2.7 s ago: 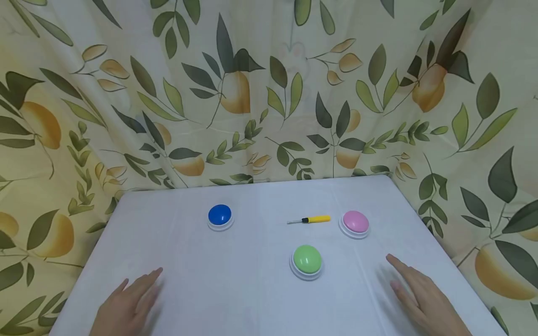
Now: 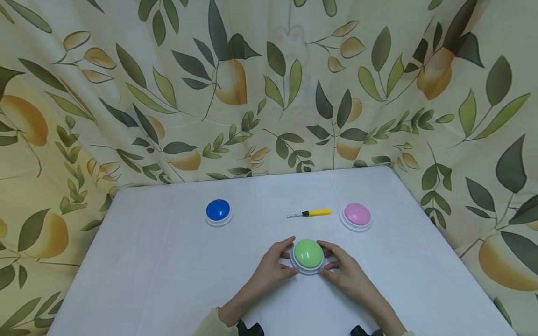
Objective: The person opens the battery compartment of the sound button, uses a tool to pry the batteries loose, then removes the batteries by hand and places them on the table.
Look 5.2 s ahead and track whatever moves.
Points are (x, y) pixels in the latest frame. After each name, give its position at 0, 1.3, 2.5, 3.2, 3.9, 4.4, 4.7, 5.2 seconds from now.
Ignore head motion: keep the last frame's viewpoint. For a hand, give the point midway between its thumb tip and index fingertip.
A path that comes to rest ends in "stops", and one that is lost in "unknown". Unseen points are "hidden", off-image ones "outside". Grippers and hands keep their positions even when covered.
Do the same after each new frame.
green sound button with white base: (308, 256) (284, 246) (264, 239) (252, 237) (261, 244) (262, 245) (262, 241) (261, 238)
white battery cover: hidden hidden hidden (259, 242) (269, 249) hidden hidden hidden
left hand: (307, 255) (292, 238) (269, 226) (254, 221) (264, 226) (267, 227) (270, 221) (270, 219)
right hand: (327, 256) (300, 248) (281, 242) (286, 235) (280, 251) (279, 252) (280, 248) (280, 244)

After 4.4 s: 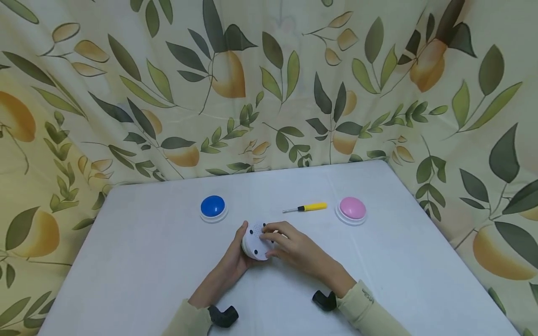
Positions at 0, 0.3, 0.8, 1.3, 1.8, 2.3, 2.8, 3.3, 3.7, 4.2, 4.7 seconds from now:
green sound button with white base: (257, 241) (257, 236) (256, 233) (254, 231) (255, 232) (254, 231) (254, 231) (254, 230) (258, 233) stops
white battery cover: hidden hidden hidden hidden hidden hidden (262, 235) (263, 235) (267, 236) (268, 233) (274, 233)
left hand: (262, 223) (264, 216) (265, 215) (263, 212) (264, 213) (264, 213) (264, 212) (264, 213) (267, 216) stops
right hand: (273, 248) (274, 242) (274, 239) (275, 238) (275, 241) (275, 241) (275, 241) (274, 239) (276, 241) (281, 238) (283, 235)

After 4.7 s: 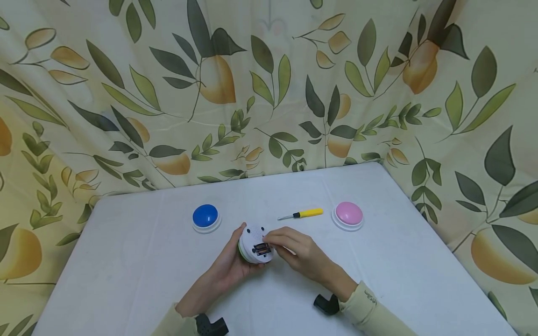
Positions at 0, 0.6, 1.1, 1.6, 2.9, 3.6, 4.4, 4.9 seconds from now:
green sound button with white base: (255, 244) (254, 243) (246, 237) (236, 228) (240, 233) (242, 234) (244, 231) (246, 215)
left hand: (262, 225) (261, 223) (250, 216) (237, 210) (241, 213) (245, 214) (246, 212) (243, 203)
right hand: (278, 245) (277, 242) (282, 230) (284, 234) (284, 246) (293, 226) (304, 219) (306, 217)

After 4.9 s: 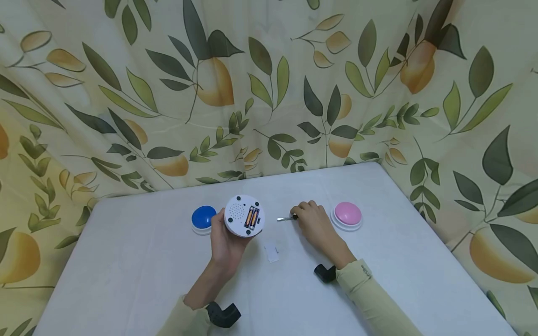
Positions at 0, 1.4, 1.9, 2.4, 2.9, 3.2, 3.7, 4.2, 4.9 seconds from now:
green sound button with white base: (244, 217) (237, 217) (242, 221) (242, 221) (235, 219) (232, 218) (231, 218) stops
yellow-handled screwdriver: (301, 216) (286, 214) (284, 218) (285, 218) (278, 215) (277, 215) (274, 217) stops
left hand: (241, 204) (236, 213) (244, 218) (243, 220) (235, 218) (232, 218) (229, 219) (228, 219) (224, 217)
right hand: (304, 217) (288, 218) (286, 224) (285, 223) (280, 219) stops

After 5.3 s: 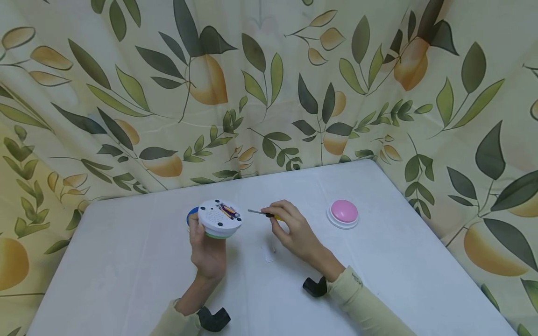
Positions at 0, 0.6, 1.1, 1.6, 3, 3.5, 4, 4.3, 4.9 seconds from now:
green sound button with white base: (219, 219) (234, 225) (242, 227) (246, 229) (245, 232) (244, 236) (244, 237) (243, 235) (240, 233)
yellow-handled screwdriver: (273, 216) (283, 206) (282, 207) (283, 211) (285, 219) (284, 225) (283, 228) (282, 228) (286, 218)
left hand: (215, 216) (227, 214) (239, 212) (246, 212) (250, 211) (250, 216) (250, 217) (249, 216) (245, 216)
right hand: (276, 216) (286, 211) (286, 213) (287, 218) (289, 226) (288, 232) (287, 234) (285, 231) (288, 218)

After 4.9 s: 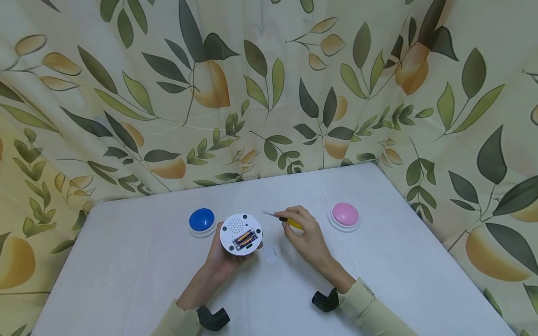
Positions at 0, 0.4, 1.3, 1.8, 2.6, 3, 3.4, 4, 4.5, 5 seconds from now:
green sound button with white base: (241, 234) (241, 235) (240, 234) (243, 233) (248, 228) stops
right hand: (288, 220) (289, 218) (289, 229) (287, 226) (272, 219) (269, 228) (268, 237) stops

